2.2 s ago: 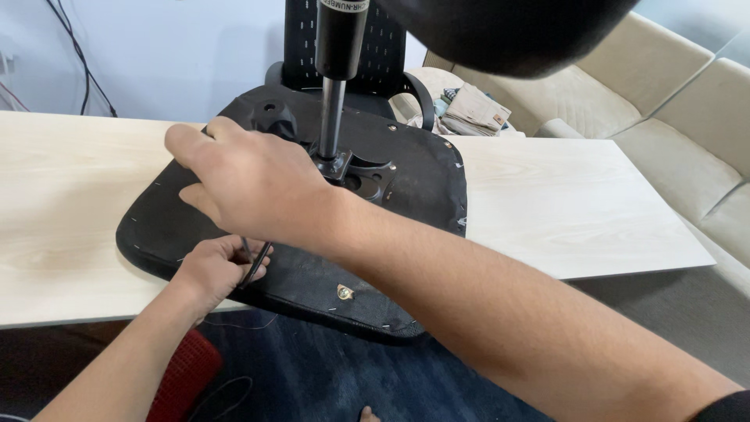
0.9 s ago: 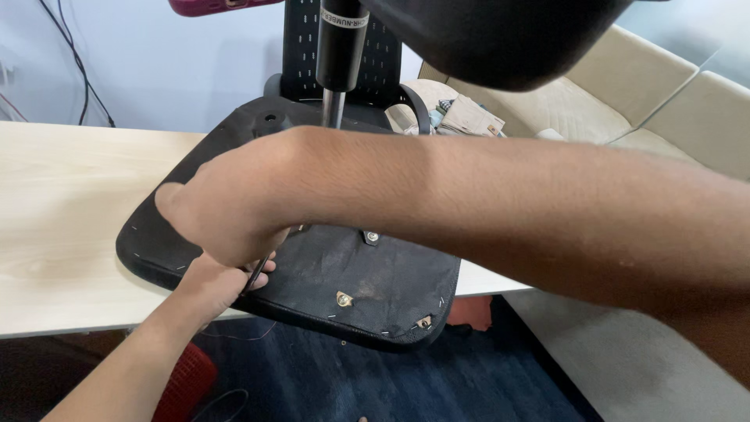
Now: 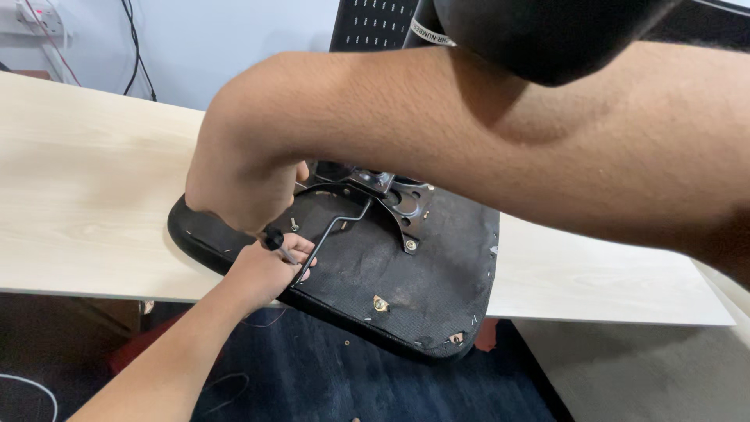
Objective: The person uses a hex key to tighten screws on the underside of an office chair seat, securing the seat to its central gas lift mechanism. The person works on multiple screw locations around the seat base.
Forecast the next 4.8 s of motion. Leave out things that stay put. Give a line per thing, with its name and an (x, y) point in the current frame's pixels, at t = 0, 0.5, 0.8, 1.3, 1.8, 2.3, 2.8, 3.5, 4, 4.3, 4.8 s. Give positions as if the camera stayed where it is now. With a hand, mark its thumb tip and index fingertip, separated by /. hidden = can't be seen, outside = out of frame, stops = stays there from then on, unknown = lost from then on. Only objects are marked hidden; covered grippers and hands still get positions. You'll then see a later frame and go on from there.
black-handled screwdriver: (272, 238) (252, 221) (255, 206) (285, 212) (292, 216) (294, 223) (297, 223) (317, 223) (327, 191) (321, 209) (314, 227)
left hand: (303, 266)/(312, 259) (302, 266)/(312, 256) (297, 265)/(312, 253) (290, 257)/(306, 252) (292, 275)/(308, 249) (295, 275)/(310, 249) (294, 269)/(308, 250) (304, 278)/(312, 252) (296, 277)/(312, 252) stops
right hand: (246, 201)/(232, 187) (229, 193)/(218, 188) (225, 191)/(225, 180) (268, 193)/(269, 165) (262, 180)/(271, 154) (259, 177)/(261, 154) (267, 181)/(263, 135) (312, 170)/(294, 124) (328, 159)/(311, 115) (303, 165)/(314, 147) (293, 187)/(303, 153)

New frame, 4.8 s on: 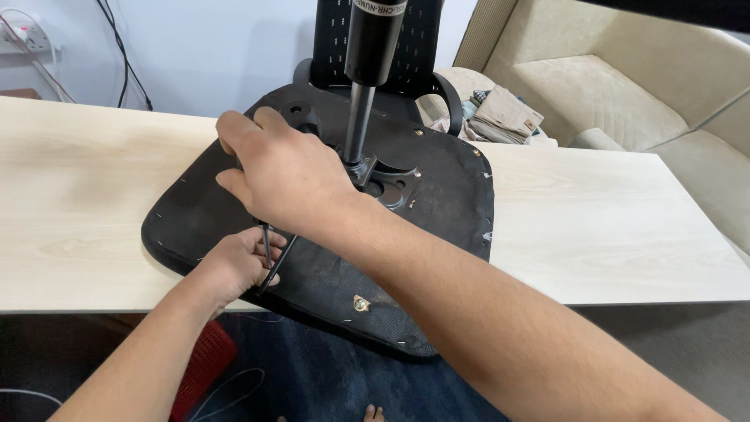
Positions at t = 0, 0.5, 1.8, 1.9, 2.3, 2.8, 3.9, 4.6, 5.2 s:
black-handled screwdriver: (265, 227) (260, 214) (260, 219) (260, 222) (268, 221) (264, 244) (270, 218) (247, 226) (249, 218)
left hand: (273, 273)/(285, 250) (280, 279)/(285, 250) (290, 270)/(285, 251) (289, 271)/(285, 252) (288, 273)/(285, 251) (284, 274)/(287, 251) (296, 219)/(288, 206) (271, 221)/(268, 209) (275, 222)/(266, 215)
right hand: (235, 188)/(243, 150) (240, 193)/(230, 149) (238, 193)/(247, 163) (246, 190)/(233, 157) (264, 186)/(259, 170) (252, 201)/(238, 168) (276, 204)/(291, 178) (248, 212)/(241, 174) (250, 200)/(247, 172)

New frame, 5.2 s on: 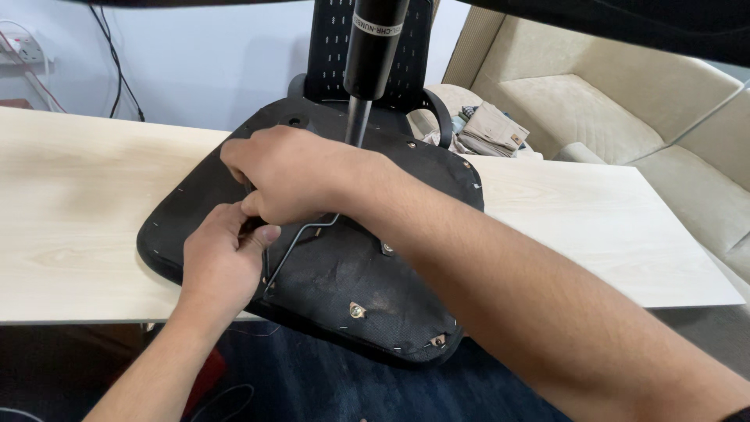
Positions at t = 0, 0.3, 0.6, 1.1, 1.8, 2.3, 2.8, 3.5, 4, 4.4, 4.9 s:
black-handled screwdriver: (252, 223) (262, 221) (254, 216) (248, 232) (261, 198) (248, 207) (250, 214) (250, 203) (282, 209) (264, 252) (262, 252)
left hand: (277, 227)/(268, 220) (288, 231)/(274, 216) (277, 230)/(268, 218) (282, 227)/(273, 218) (284, 211)/(275, 201) (274, 218)/(267, 204) (283, 217)/(269, 208) (270, 223)/(264, 216) (260, 216)/(267, 207) (260, 265)/(275, 256) (267, 276)/(270, 271)
right hand: (254, 204)/(250, 177) (254, 196)/(278, 187) (268, 231)/(251, 191) (252, 216)/(246, 177) (262, 196)/(254, 172) (257, 210)/(237, 176) (243, 198)/(279, 166) (249, 215)/(235, 178) (269, 190)/(259, 169) (242, 207)/(251, 171) (246, 207)/(246, 166)

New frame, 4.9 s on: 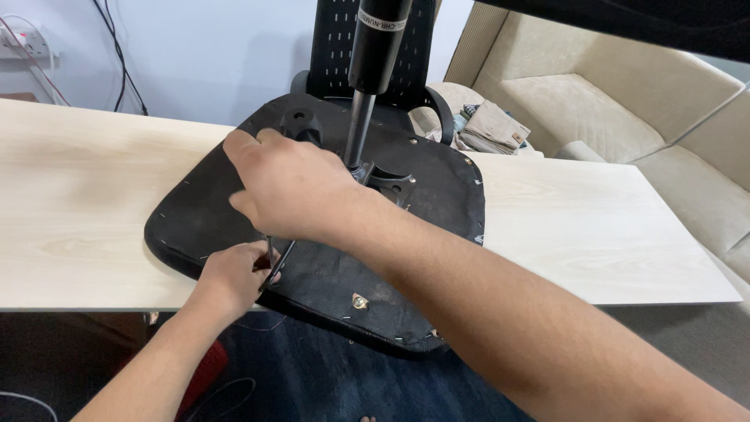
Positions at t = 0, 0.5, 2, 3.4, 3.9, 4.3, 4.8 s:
black-handled screwdriver: (270, 244) (264, 225) (276, 217) (268, 244) (265, 239) (259, 234) (253, 227)
right hand: (254, 199)/(254, 159) (243, 194)/(256, 168) (254, 196)/(259, 171) (249, 207)/(224, 156) (236, 201)/(224, 161) (223, 200)/(220, 158) (213, 187)/(227, 164)

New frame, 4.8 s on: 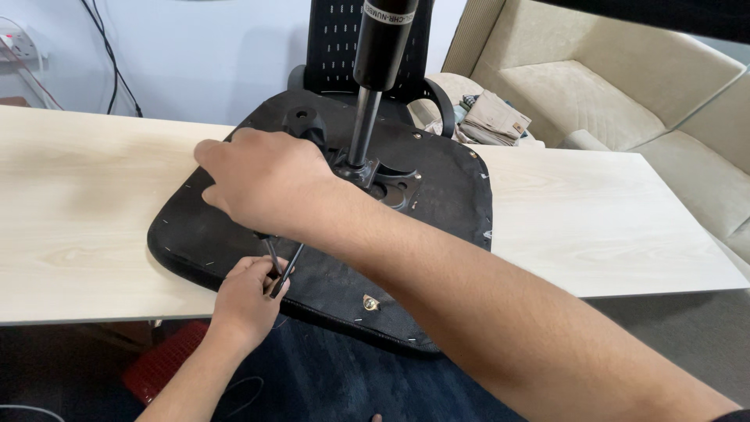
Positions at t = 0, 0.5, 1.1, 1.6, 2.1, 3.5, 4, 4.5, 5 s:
black-handled screwdriver: (265, 238) (271, 234) (279, 231) (262, 236) (266, 214) (283, 218) (283, 219) (271, 219) (274, 220)
left hand: (287, 283)/(287, 271) (285, 281)/(284, 272) (288, 282)/(285, 272) (277, 241)/(272, 225) (291, 214)/(277, 200) (314, 229)/(304, 214) (307, 221)/(293, 210) (305, 221)/(294, 207) (300, 224)/(294, 208)
right hand: (223, 199)/(235, 174) (239, 202)/(253, 175) (262, 204)/(253, 166) (204, 205)/(256, 178) (256, 204)/(264, 183) (271, 191)/(290, 174) (258, 190)/(279, 173) (285, 205)/(280, 181) (288, 220)/(283, 186)

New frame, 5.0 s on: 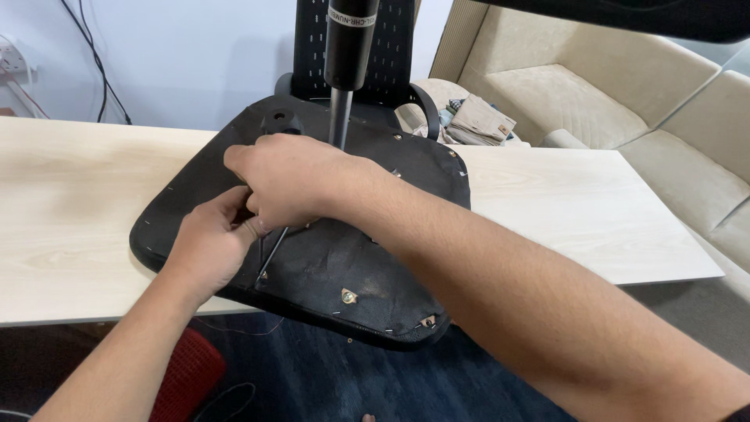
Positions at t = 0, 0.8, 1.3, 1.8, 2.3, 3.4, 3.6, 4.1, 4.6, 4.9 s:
black-handled screwdriver: (245, 213) (252, 215) (239, 218) (244, 211) (244, 227) (246, 218) (250, 216) (258, 222) (248, 221) (248, 250)
left hand: (271, 217)/(267, 203) (284, 219)/(267, 208) (276, 224)/(269, 215) (267, 218)/(264, 202) (255, 228)/(257, 212) (273, 225)/(272, 209) (282, 228)/(272, 214) (278, 233)/(274, 210) (269, 229)/(274, 225) (265, 257)/(263, 247)
right hand: (257, 212)/(253, 180) (233, 183)/(255, 171) (234, 197)/(251, 180) (233, 192)/(248, 175) (237, 207)/(237, 177) (250, 214)/(258, 186) (241, 193)/(272, 182) (247, 188)/(269, 182) (256, 219)/(249, 190) (246, 218)/(243, 196)

